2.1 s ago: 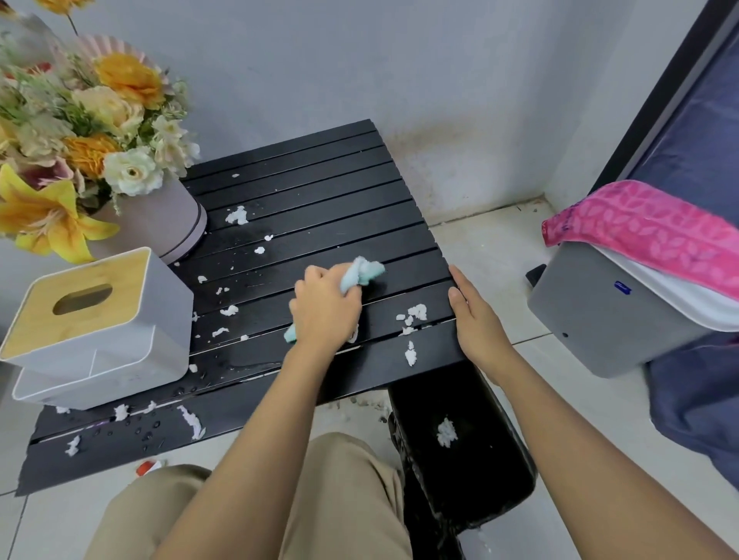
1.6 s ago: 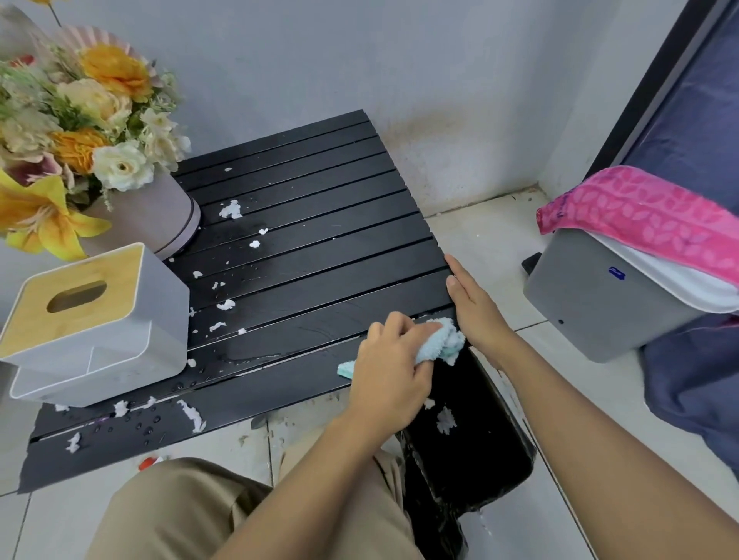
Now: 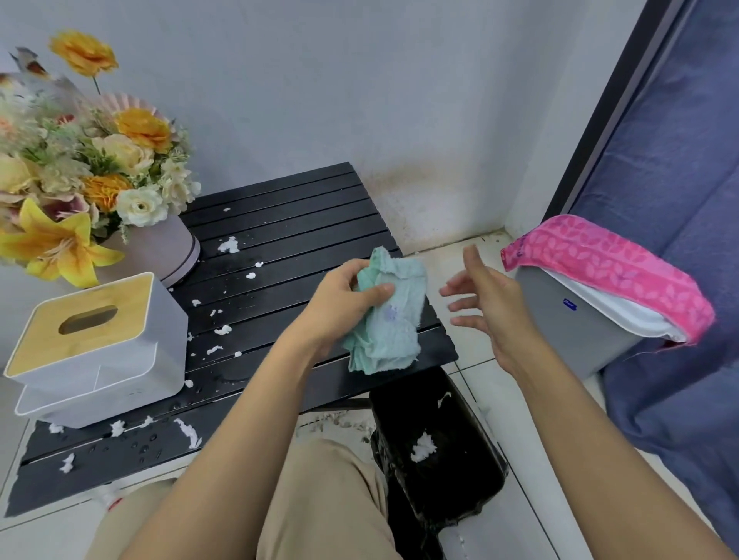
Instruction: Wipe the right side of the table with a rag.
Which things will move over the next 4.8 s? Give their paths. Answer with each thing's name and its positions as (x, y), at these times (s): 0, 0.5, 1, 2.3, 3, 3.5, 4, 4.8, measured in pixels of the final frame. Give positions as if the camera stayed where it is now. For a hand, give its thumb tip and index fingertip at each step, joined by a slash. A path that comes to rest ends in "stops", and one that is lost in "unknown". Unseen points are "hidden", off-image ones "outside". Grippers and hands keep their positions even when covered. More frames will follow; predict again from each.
light green rag: (388, 314) (331, 314) (308, 306) (350, 283) (343, 214) (348, 184) (349, 176) (264, 213)
left hand: (392, 284)/(383, 268) (347, 328)/(351, 310) (318, 320)/(321, 302) (357, 301)/(369, 275) (341, 220)/(347, 208) (342, 193)/(351, 181) (345, 188)/(351, 175) (268, 229)/(263, 209)
right hand: (460, 251)/(447, 285) (426, 296)/(411, 286) (427, 299)/(410, 292) (403, 245)/(397, 229) (379, 210)/(371, 198) (371, 200)/(368, 189) stops

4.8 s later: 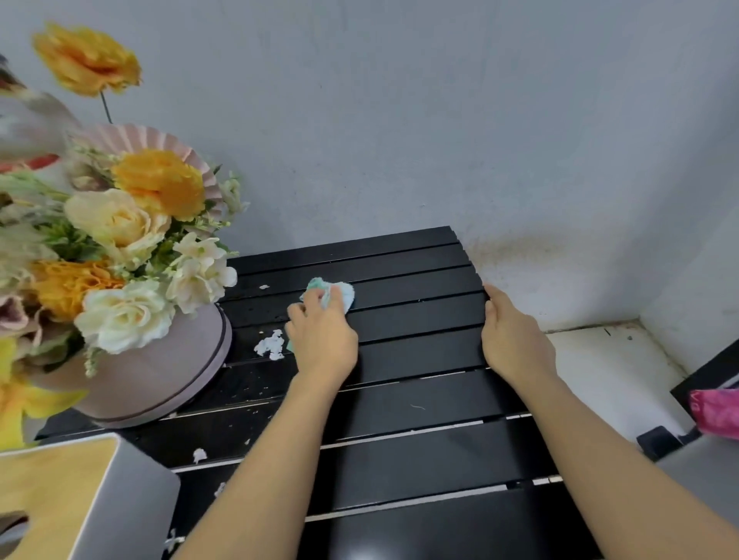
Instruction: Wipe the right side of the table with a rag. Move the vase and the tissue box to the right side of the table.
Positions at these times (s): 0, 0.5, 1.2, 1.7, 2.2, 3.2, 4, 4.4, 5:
light green rag: (327, 298) (339, 342) (465, 436) outside outside outside outside stops
pink vase of flowers: (121, 283) (121, 283) (121, 283) (121, 283) (121, 283) (121, 283) (121, 283) (111, 261) (86, 221)
left hand: (329, 324)/(327, 290) (347, 369)/(346, 326) (453, 463)/(484, 407) outside (511, 515)/(493, 460) outside outside (26, 374)/(66, 368) (39, 320)/(82, 324)
right hand: (495, 301)/(486, 284) (583, 479)/(570, 417) (594, 491)/(572, 439) outside outside outside (117, 450)/(132, 393) (91, 412)/(130, 355) (33, 375)/(146, 264)

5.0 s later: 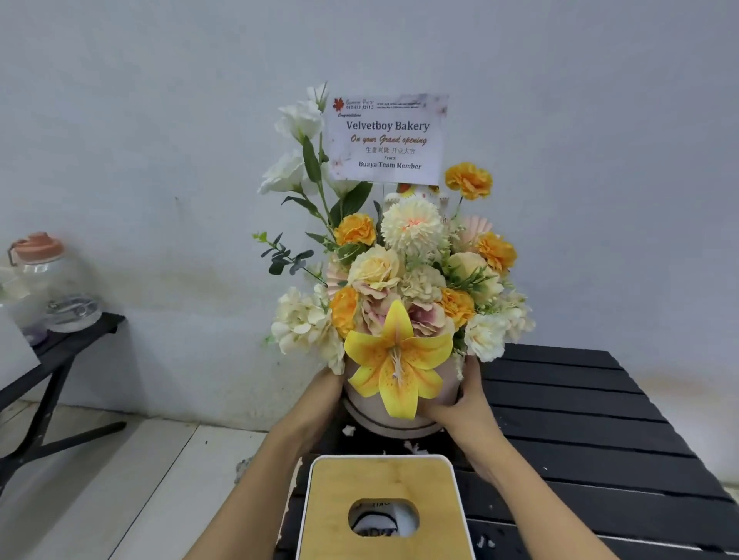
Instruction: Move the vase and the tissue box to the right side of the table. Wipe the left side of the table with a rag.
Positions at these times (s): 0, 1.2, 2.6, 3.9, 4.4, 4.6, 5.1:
pink vase of flowers: (401, 300) (582, 321) (592, 316) stops
white tissue box with wooden lid: (385, 517) (385, 517) outside (719, 486) (724, 490) stops
left hand: (358, 361)/(372, 370) (557, 361)/(556, 358) (345, 542)/(302, 515) (707, 466)/(646, 457) outside outside outside
right hand: (406, 406)/(450, 341) (600, 414)/(627, 378) outside/(477, 541) outside outside outside outside

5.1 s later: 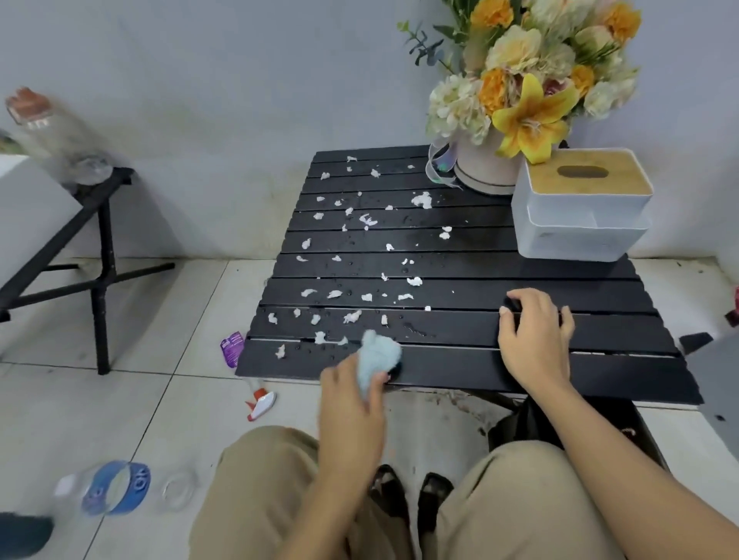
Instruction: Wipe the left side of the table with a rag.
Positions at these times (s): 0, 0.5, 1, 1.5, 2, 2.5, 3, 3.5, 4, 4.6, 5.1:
light green rag: (376, 358) (302, 308) (397, 311) (252, 303) (380, 287) (434, 297) (418, 304) (390, 295) (368, 281) (427, 296) (391, 310)
left hand: (374, 369)/(364, 352) (309, 306)/(308, 293) (393, 320)/(383, 301) (254, 292)/(259, 301) (381, 284)/(386, 308) (431, 306)/(426, 297) (422, 312)/(408, 296) (386, 309)/(376, 291) (368, 300)/(359, 296) (426, 316)/(418, 300) (409, 332)/(393, 321)
right hand: (509, 311)/(508, 301) (498, 309)/(506, 292) (499, 310)/(508, 295) (498, 310)/(508, 296) (498, 311)/(509, 296) (495, 303)/(507, 283) (495, 304)/(507, 282) (493, 304)/(506, 283) (493, 304)/(506, 284) (498, 304)/(504, 284) (558, 319)/(560, 296)

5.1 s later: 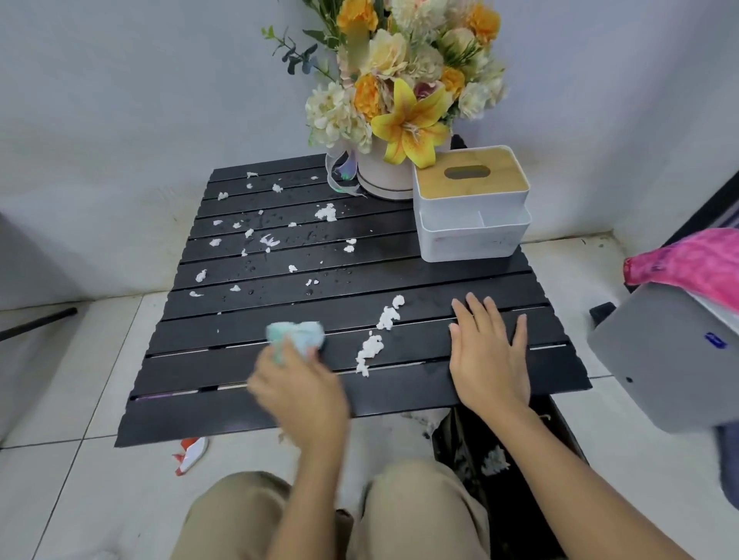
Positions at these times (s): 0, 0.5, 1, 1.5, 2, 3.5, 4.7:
light green rag: (296, 339) (313, 317) (326, 289) (494, 308) (499, 311) (180, 279) (208, 264)
left hand: (315, 361)/(297, 351) (319, 335)/(307, 331) (325, 302)/(322, 302) (497, 315)/(490, 300) (502, 321)/(493, 300) (171, 285)/(167, 287) (208, 269)/(204, 267)
right hand: (458, 325)/(461, 299) (555, 320)/(552, 299) (557, 317)/(552, 293) (555, 316)/(549, 292) (554, 317)/(548, 293) (374, 263)/(381, 248) (379, 266)/(378, 247)

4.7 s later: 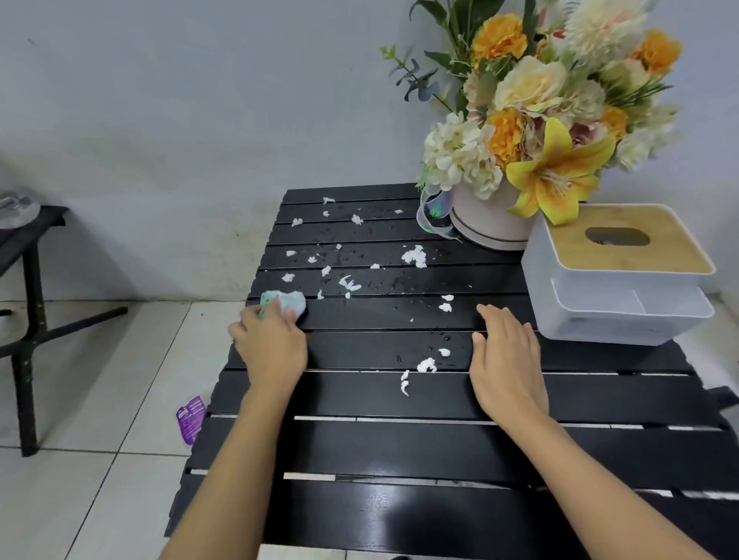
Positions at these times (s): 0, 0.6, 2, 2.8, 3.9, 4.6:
light green rag: (282, 305) (375, 303) (403, 310) (416, 392) (512, 395) (575, 415)
left hand: (282, 312)/(275, 306) (373, 321)/(368, 309) (402, 304)/(419, 305) (421, 423)/(411, 402) (516, 391)/(520, 401) (585, 431)/(566, 408)
right hand: (485, 336)/(482, 310) (494, 355)/(496, 332) (541, 409)/(536, 369) (620, 443)/(628, 402) (738, 462)/(736, 417) outside/(735, 419)

